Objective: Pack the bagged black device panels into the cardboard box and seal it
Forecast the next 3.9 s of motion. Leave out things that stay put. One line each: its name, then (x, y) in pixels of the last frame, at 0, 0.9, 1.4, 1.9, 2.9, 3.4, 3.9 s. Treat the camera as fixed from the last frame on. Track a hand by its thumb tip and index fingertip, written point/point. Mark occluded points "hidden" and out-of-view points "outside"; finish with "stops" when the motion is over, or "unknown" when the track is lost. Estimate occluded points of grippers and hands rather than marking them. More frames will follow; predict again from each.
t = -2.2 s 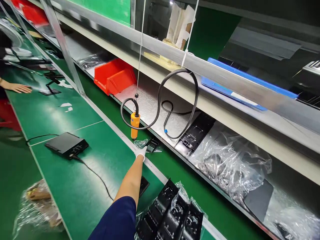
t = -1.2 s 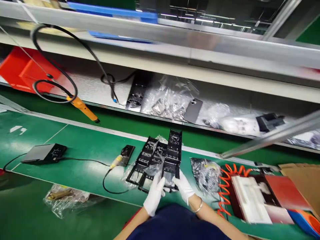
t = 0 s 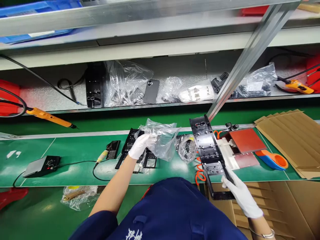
long black device panel: (210, 157) (210, 157) (208, 164) (201, 164) (193, 163) (200, 163) (196, 164)
clear plastic bag: (162, 139) (166, 137) (167, 143) stops
left hand: (150, 135)/(153, 136) (171, 132)/(171, 129) (166, 130)/(164, 127) (166, 131)/(171, 125) (141, 143)/(148, 135) (146, 142)/(152, 134) (143, 141)/(149, 133)
right hand: (221, 175)/(222, 164) (221, 176)/(225, 168) (222, 184)/(224, 173) (227, 183)/(221, 170) unknown

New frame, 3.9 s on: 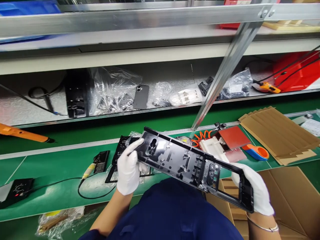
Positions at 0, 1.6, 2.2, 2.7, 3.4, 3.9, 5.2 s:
long black device panel: (193, 167) (184, 155) (119, 160) (114, 153) (145, 150) (155, 156) (155, 154)
small black oval insert: hidden hidden hidden hidden (182, 138) (149, 120) (143, 119)
left hand: (137, 150)/(143, 141) (137, 140)/(140, 132) (94, 153)/(109, 145) (92, 147)/(105, 141) (123, 134)/(142, 126) (138, 132)/(154, 126) (140, 132)/(154, 128)
right hand: (240, 169)/(230, 168) (238, 169)/(227, 163) (182, 144)/(183, 145) unknown

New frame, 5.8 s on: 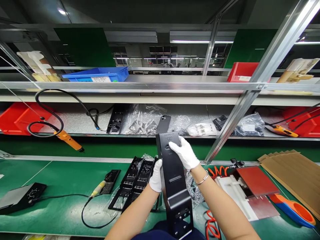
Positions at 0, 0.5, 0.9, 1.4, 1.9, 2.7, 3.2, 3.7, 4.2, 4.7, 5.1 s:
long black device panel: (175, 183) (170, 179) (179, 182) (184, 181) (199, 189) (182, 186) (184, 189) (185, 192) (183, 188) stops
left hand: (161, 159)/(172, 157) (156, 149)/(167, 145) (163, 137)/(161, 141) (167, 140)/(165, 146) (197, 169)/(189, 144) (202, 183)/(209, 182) (199, 179)/(205, 171) (196, 177)/(200, 169) (188, 168)/(189, 160) (189, 170)/(191, 163) (187, 171)/(191, 165)
right hand: (168, 142)/(169, 137) (175, 216)/(171, 196) (191, 216)/(184, 197) (196, 220)/(191, 199) (211, 239)/(207, 226) (196, 237)/(195, 230) (193, 235)/(194, 228) (193, 232)/(193, 225) (191, 229)/(191, 219) stops

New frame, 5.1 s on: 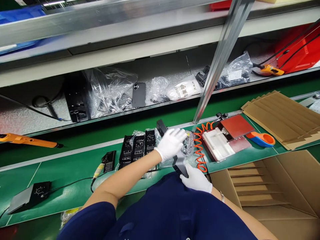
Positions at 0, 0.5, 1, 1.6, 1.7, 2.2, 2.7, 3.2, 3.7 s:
long black device panel: (174, 149) (172, 149) (173, 152) (171, 150) (171, 149) (170, 150) (165, 143) (167, 145) (189, 144)
left hand: (173, 136)/(177, 129) (175, 137)/(178, 131) (173, 135)/(175, 129) (175, 137)/(177, 134) (172, 134)/(174, 131) (179, 141)/(182, 139) (142, 119)/(147, 117) (142, 131)/(147, 128) (159, 147)/(159, 147)
right hand: (181, 176)/(182, 170) (181, 176)/(181, 170) (181, 177)/(182, 171) (182, 177)/(182, 170) (181, 177)/(182, 170) (182, 176)/(181, 169) (182, 172)/(181, 168) (207, 148)/(189, 143) (235, 134)/(229, 125)

